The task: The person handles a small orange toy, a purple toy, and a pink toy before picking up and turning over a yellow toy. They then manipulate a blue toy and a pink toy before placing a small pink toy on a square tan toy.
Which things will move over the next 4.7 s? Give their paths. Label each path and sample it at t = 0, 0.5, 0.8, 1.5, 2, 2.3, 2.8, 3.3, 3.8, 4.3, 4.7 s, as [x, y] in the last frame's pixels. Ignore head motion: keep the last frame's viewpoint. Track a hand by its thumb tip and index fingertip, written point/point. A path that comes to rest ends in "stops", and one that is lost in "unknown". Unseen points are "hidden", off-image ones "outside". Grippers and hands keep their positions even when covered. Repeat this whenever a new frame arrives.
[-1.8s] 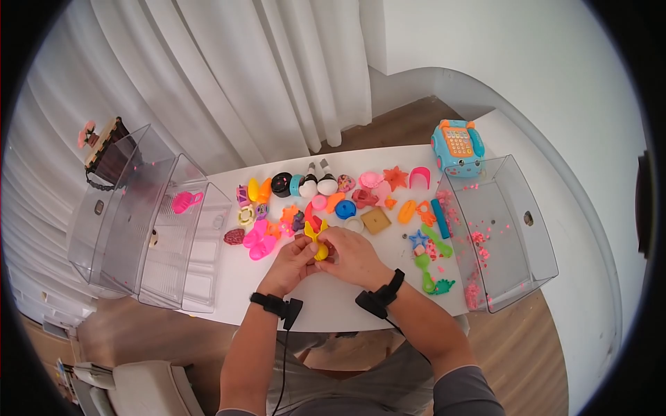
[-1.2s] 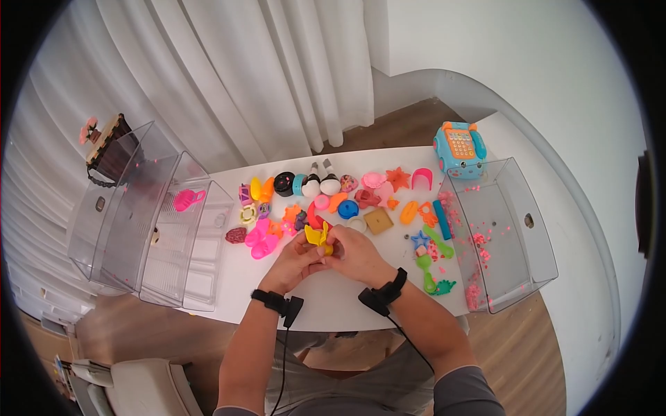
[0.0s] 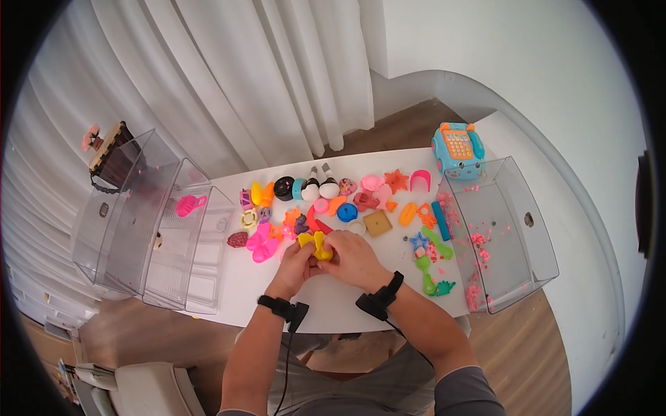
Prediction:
yellow plastic toy mold: [316, 246] [317, 244] [322, 238] [317, 243] [317, 244] [318, 245] [319, 246] [325, 247] [328, 251] stops
right hand: [325, 263]/[329, 246] [324, 260]/[333, 246] [335, 238]/[342, 229] [326, 247]/[330, 241] [326, 246]/[328, 237] [326, 247]/[325, 236] [321, 261]/[324, 232] [323, 261]/[328, 232] [327, 264]/[328, 237] stops

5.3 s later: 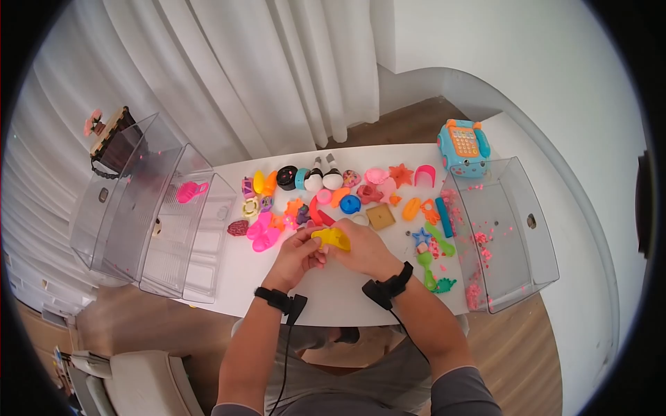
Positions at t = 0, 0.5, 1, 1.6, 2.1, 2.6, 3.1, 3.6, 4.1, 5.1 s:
yellow plastic toy mold: [332, 238] [327, 242] [322, 239] [317, 239] [318, 241] [324, 247] [324, 238] [326, 237] [327, 234] [321, 235]
left hand: [318, 238]/[324, 230] [313, 244]/[321, 233] [314, 241]/[322, 231] [325, 243]/[327, 237] [316, 243]/[323, 236] [324, 245]/[332, 241] [324, 243]/[334, 243] [324, 240]/[333, 242] [330, 240]/[331, 237] [315, 227]/[333, 227]
right hand: [330, 248]/[337, 229] [333, 245]/[338, 229] [326, 259]/[328, 223] [329, 258]/[323, 222] [328, 262]/[320, 223] [326, 267]/[315, 223] [326, 263]/[321, 227] [330, 262]/[324, 233] [329, 258]/[327, 233] [323, 257]/[324, 226]

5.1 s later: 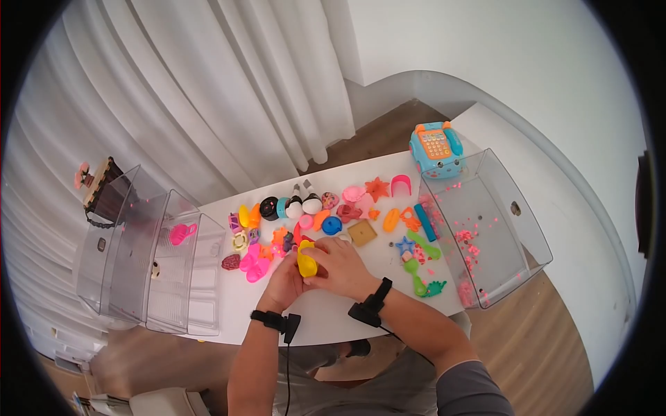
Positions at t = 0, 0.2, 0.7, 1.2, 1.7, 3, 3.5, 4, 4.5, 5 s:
right hand: [311, 279]/[307, 250] [311, 279]/[307, 250] [321, 256]/[325, 249] [316, 256]/[320, 256] [317, 257]/[324, 255] [317, 261]/[322, 257] [316, 260]/[320, 259] [312, 266]/[320, 263] [319, 256]/[323, 254] [317, 260]/[322, 259]

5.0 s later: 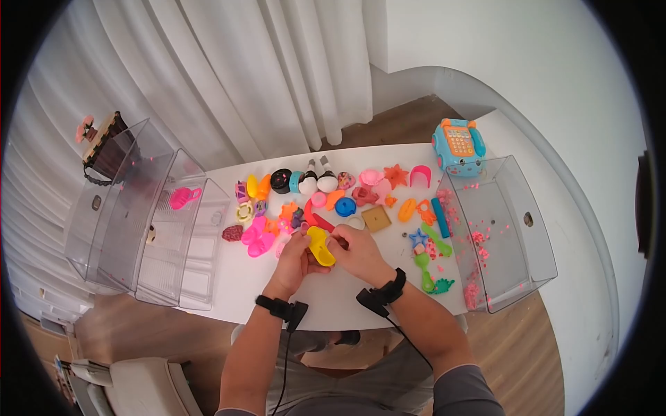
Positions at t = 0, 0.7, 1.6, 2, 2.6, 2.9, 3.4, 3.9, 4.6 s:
right hand: [328, 242]/[333, 241] [333, 237]/[339, 240] [328, 240]/[336, 243] [340, 229]/[346, 233] [325, 244]/[331, 237] [322, 252]/[326, 239] [323, 260]/[321, 245] [323, 266]/[323, 238] [320, 260]/[327, 240]

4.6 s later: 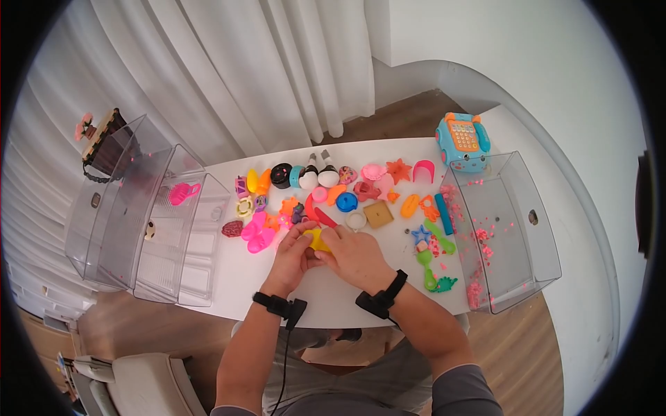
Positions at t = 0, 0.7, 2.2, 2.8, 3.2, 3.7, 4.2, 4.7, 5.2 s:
left hand: [311, 238]/[317, 225] [312, 237]/[317, 226] [315, 246]/[323, 236] [311, 244]/[322, 241] [313, 244]/[325, 243] [328, 250]/[326, 232] [335, 255]/[330, 234] stops
right hand: [320, 256]/[328, 237] [322, 254]/[328, 234] [320, 257]/[331, 238] [317, 270]/[325, 245] [321, 265]/[324, 240] [335, 256]/[329, 231] [333, 253]/[330, 222] [334, 253]/[329, 227] [339, 247]/[327, 228]

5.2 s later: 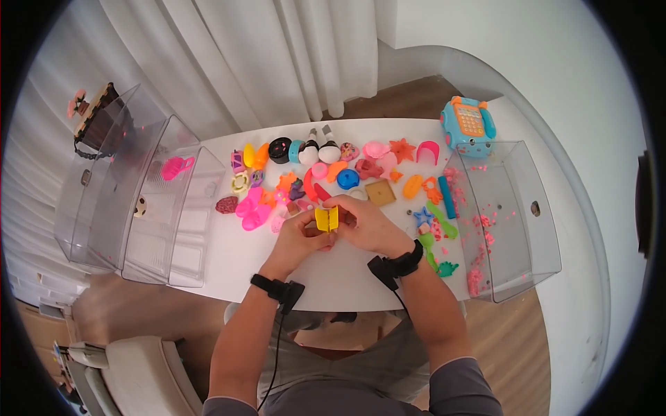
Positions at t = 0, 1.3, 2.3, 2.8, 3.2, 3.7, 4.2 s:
left hand: [333, 236]/[332, 217] [333, 238]/[333, 215] [321, 218]/[325, 218] [329, 219]/[328, 221] [333, 221]/[330, 225] [334, 223]/[334, 221] [336, 227]/[333, 224]
right hand: [339, 226]/[328, 205] [339, 225]/[322, 203] [323, 241]/[329, 211] [326, 242]/[320, 197] [327, 241]/[325, 205] [328, 234]/[329, 204] [329, 234]/[328, 207]

